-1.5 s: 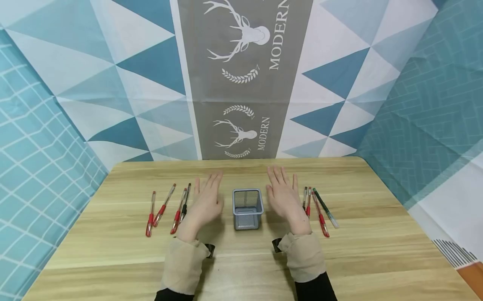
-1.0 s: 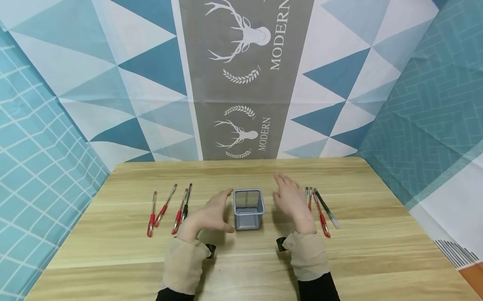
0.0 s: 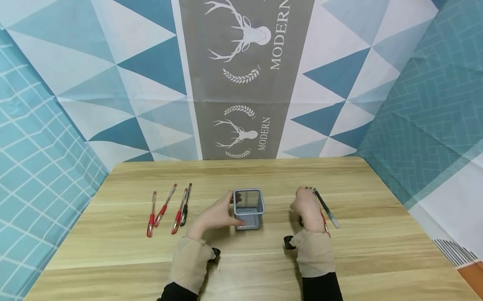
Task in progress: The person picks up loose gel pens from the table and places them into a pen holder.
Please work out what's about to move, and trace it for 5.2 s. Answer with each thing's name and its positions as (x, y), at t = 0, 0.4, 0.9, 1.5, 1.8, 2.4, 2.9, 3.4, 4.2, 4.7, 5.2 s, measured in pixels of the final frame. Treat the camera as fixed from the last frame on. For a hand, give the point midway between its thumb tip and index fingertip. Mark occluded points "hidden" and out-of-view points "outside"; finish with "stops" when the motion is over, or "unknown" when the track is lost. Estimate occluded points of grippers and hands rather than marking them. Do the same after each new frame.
black gel pen: hidden hidden (299, 193) (295, 203) (291, 200) (293, 186) (291, 180) (281, 172) (258, 186) (256, 190) (255, 193)
right hand: (294, 202) (300, 209) (298, 213) (298, 218) (297, 212) (295, 186) (295, 173) (292, 162) (260, 171) (253, 177) (251, 182)

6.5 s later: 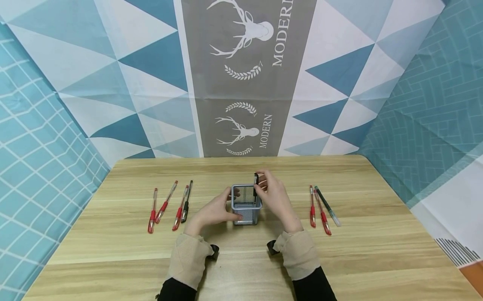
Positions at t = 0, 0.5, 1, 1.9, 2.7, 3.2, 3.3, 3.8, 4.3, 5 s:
red gel pen: (312, 207) (312, 207) (312, 207) (312, 207) (308, 200) (306, 203) (305, 202) (303, 195) (304, 185) (306, 175)
right hand: (251, 180) (261, 174) (283, 181) (307, 211) (307, 217) (306, 218) (305, 217) (304, 207) (308, 186) (314, 169)

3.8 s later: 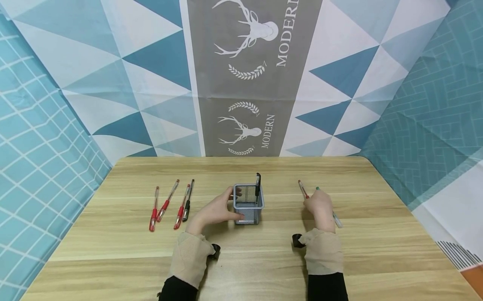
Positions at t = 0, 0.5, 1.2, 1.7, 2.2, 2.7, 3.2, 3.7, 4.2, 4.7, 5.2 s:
red gel pen: (306, 196) (308, 186) (311, 175) (302, 169) (297, 167) (280, 171) (268, 179) (257, 184) (254, 189) stops
right hand: (306, 207) (310, 187) (316, 170) (314, 160) (310, 158) (290, 159) (270, 166) (253, 175) (249, 178) stops

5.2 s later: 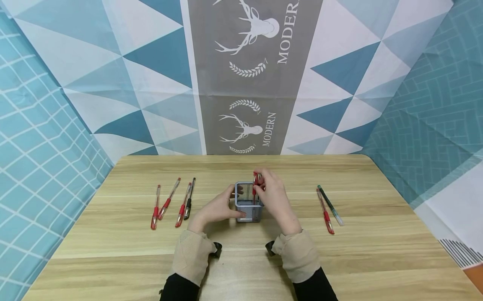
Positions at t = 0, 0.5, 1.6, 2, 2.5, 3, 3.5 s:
right hand: (250, 179) (251, 178) (268, 175) (284, 172) (299, 174) (312, 185) (318, 196)

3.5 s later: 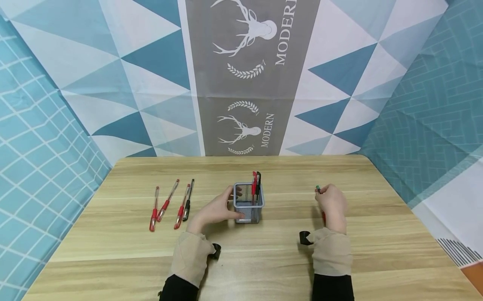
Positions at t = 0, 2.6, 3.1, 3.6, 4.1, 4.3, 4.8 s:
red gel pen: (323, 214) (320, 206) (322, 194) (329, 184) (332, 175) (331, 171) (329, 163)
right hand: (317, 197) (325, 219) (328, 202) (337, 181) (340, 171) (338, 168) (335, 161)

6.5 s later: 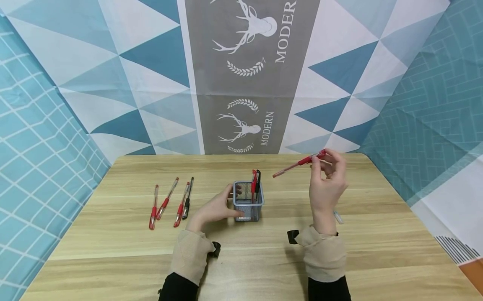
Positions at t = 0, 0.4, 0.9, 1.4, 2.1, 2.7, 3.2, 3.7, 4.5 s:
red gel pen: (300, 163) (286, 166) (274, 170) (260, 178) (251, 185) stops
right hand: (317, 152) (302, 154) (284, 158) (261, 165) (248, 173) (246, 177) (247, 177) (245, 177) (252, 174)

